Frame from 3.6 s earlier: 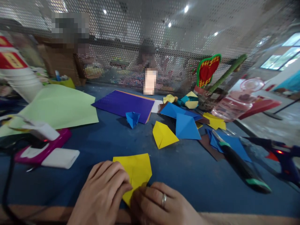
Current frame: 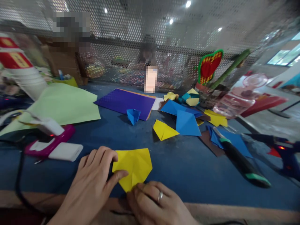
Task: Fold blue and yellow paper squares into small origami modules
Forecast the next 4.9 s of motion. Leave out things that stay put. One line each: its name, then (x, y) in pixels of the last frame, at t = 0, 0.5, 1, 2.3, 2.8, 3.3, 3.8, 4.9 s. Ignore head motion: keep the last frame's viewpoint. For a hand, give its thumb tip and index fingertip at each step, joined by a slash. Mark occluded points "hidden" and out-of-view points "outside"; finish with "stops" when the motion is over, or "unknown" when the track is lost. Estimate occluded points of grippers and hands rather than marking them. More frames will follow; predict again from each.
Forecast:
yellow folded origami paper: (133, 167) (134, 168) (132, 168) (137, 139) (163, 120) (158, 125) (155, 126) (158, 127)
left hand: (123, 167)/(116, 162) (116, 181)/(124, 167) (119, 204)/(128, 187) (135, 153)/(132, 143) (154, 118)/(152, 109) (140, 117)/(152, 114) (138, 119)/(146, 124) (149, 121)/(147, 118)
right hand: (135, 200)/(130, 196) (135, 213)/(136, 212) (137, 204)/(130, 203) (141, 139)/(139, 127) (161, 121)/(156, 123) (158, 125)/(152, 126) (154, 128)/(153, 135) (150, 132)/(151, 133)

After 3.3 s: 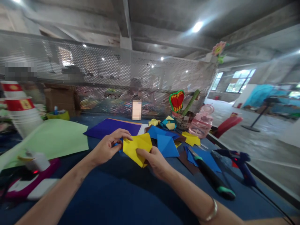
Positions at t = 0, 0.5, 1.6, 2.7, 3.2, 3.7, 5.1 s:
yellow folded origami paper: (137, 149) (134, 150) (137, 151) (139, 154) (140, 148) (137, 152) (136, 165)
left hand: (123, 144)/(132, 141) (121, 146)/(127, 149) (129, 147)/(128, 144) (135, 149)/(130, 140) (140, 153)/(138, 148) (136, 150)/(135, 148) (134, 154)/(135, 157)
right hand: (136, 149)/(134, 151) (133, 152)/(134, 159) (132, 157)/(133, 157) (135, 157)/(135, 157) (138, 149)/(139, 148) (137, 149)/(139, 143) (134, 157)/(134, 157)

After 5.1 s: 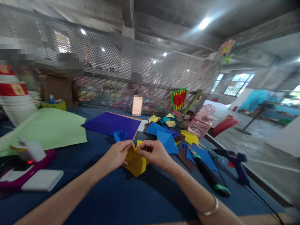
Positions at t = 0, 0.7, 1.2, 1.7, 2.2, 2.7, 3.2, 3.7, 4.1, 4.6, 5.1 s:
yellow folded origami paper: (136, 160) (138, 150) (138, 152) (141, 149) (140, 149) (140, 150) (139, 148) (139, 151) (139, 151) (138, 147) (139, 148)
left hand: (135, 149)/(136, 152) (134, 143)/(133, 141) (134, 142)/(136, 144) (140, 147)/(137, 147) (138, 145)/(135, 145) (138, 145)/(137, 143) (138, 144)/(137, 141) (138, 145)/(139, 143) (137, 143)/(138, 143) (136, 139)/(135, 141) (136, 140)/(135, 140)
right hand: (135, 152)/(135, 152) (141, 144)/(139, 144) (140, 144)/(139, 146) (139, 144)/(138, 143) (138, 146)/(137, 146) (138, 147)/(136, 146) (139, 144)/(137, 143) (141, 144)/(142, 151) (141, 144)/(141, 150) (143, 143)/(144, 151) (142, 141)/(139, 144)

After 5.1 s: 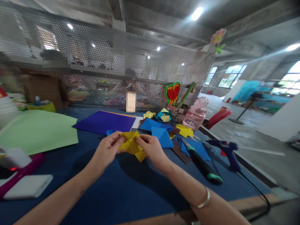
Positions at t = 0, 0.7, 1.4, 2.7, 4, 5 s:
yellow folded origami paper: (132, 144) (130, 147) (131, 148) (129, 144) (124, 145) (124, 146)
left hand: (127, 137)/(128, 137) (127, 144)/(127, 145) (129, 144)/(134, 139) (125, 143)/(124, 142) (126, 140)/(125, 138) (118, 143)/(125, 140)
right hand: (135, 137)/(132, 141) (133, 140)/(134, 149) (136, 145)/(133, 150) (134, 139)/(133, 139) (131, 148)/(134, 140) (130, 145)/(130, 149)

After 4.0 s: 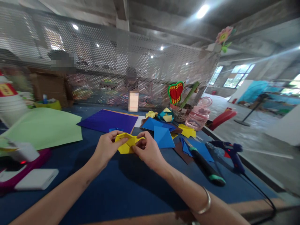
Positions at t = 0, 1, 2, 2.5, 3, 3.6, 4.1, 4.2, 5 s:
yellow folded origami paper: (127, 143) (127, 144) (128, 140) (136, 136) (135, 137) (135, 138) (133, 139) (131, 140) (131, 141)
left hand: (129, 138)/(127, 136) (121, 141)/(128, 138) (133, 141)/(130, 132) (130, 139)/(132, 132) (128, 138)/(131, 131) (128, 139)/(130, 138) (131, 140)/(132, 138) (132, 141)/(132, 139) (132, 142)/(132, 145)
right hand: (133, 147)/(137, 139) (132, 143)/(132, 147) (134, 142)/(137, 147) (137, 139)/(142, 141) (133, 143)/(138, 142) (133, 143)/(135, 139) (134, 144)/(133, 144) (134, 146)/(132, 146) (135, 147)/(133, 146)

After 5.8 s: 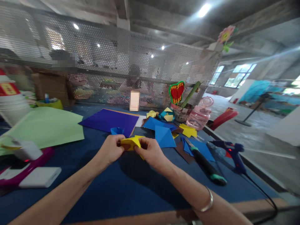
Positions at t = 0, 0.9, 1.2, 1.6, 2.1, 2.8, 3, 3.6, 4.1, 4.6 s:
yellow folded origami paper: (131, 144) (130, 147) (129, 149) (129, 148) (129, 146) (128, 147) (129, 146) (129, 144) (130, 149) (129, 155)
left hand: (130, 147)/(129, 147) (133, 144)/(134, 144) (132, 145)/(134, 144) (124, 148)/(132, 144) (125, 146)/(131, 143) (125, 146)/(130, 142) (134, 146)/(132, 146) (134, 149)/(130, 154) (120, 159)/(129, 154) unknown
right hand: (135, 148)/(133, 148) (137, 151)/(136, 153) (136, 153)/(134, 155) (135, 149)/(133, 153) (135, 147)/(133, 147) (131, 148)/(134, 154) (135, 146)/(139, 151) (136, 145)/(137, 148) (132, 153)/(133, 147) (135, 157)/(134, 150)

